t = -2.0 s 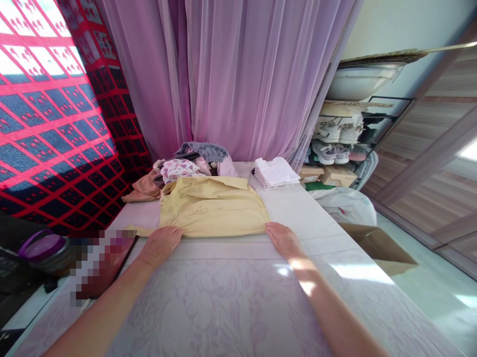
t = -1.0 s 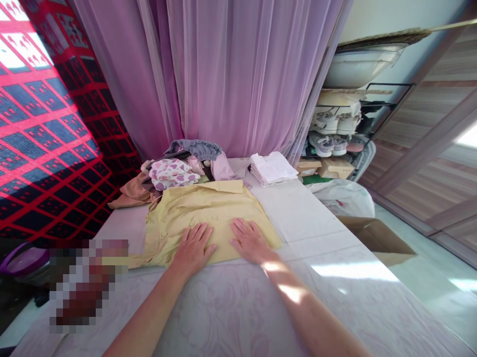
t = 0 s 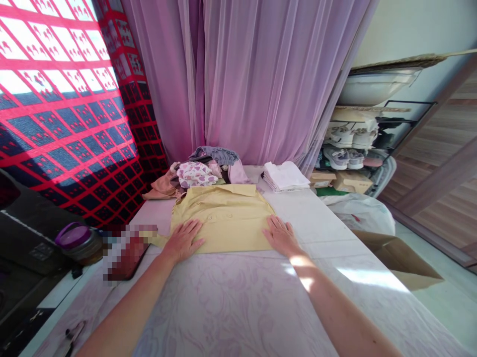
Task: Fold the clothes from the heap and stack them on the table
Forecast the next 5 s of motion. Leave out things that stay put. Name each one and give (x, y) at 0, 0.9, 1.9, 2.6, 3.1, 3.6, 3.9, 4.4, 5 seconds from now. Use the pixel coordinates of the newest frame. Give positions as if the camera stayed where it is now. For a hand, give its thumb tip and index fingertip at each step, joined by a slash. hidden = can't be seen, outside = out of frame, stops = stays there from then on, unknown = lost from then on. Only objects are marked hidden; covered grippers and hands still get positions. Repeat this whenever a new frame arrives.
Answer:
left hand: (203, 239)/(202, 223) (203, 240)/(202, 225) (176, 203)/(179, 203) (169, 181)/(170, 180) (208, 216)/(206, 208) (219, 231)/(217, 219) stops
right hand: (265, 229)/(267, 219) (266, 230)/(268, 220) (267, 232)/(269, 222) (266, 232)/(268, 222) (267, 232)/(268, 222) (266, 232)/(268, 221) (273, 229)/(275, 221) (278, 219)/(279, 214) (272, 213)/(274, 216)

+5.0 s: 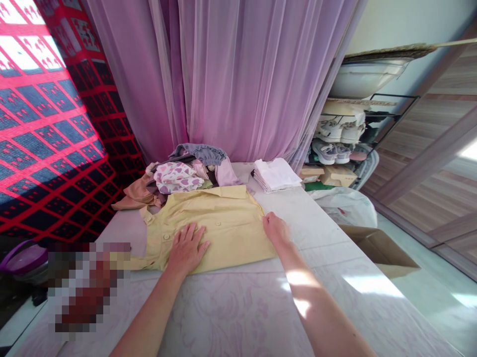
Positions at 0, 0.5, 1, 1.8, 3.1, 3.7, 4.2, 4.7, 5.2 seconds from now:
left hand: (206, 241)/(203, 228) (205, 243)/(202, 229) (208, 251)/(209, 238) (208, 252)/(206, 236) (212, 261)/(216, 253) (215, 264)/(214, 249) (205, 261)/(205, 247) (205, 261)/(205, 247) (205, 260)/(200, 244)
right hand: (264, 217)/(266, 221) (265, 219)/(267, 222) (268, 228)/(272, 227) (265, 231)/(267, 221) (257, 241)/(258, 230) (257, 241)/(259, 229) (246, 245)/(241, 233) (219, 255)/(217, 241) (228, 248)/(230, 234)

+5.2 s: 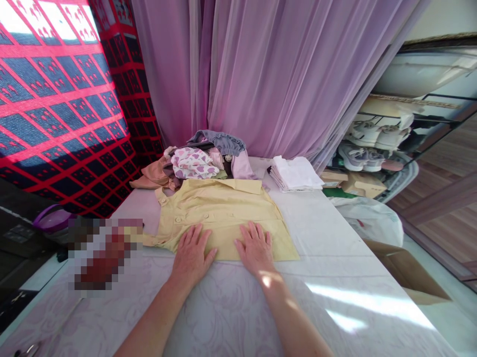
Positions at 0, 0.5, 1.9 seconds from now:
right hand: (237, 239)/(240, 226) (219, 245)/(216, 229) (223, 225)/(222, 228)

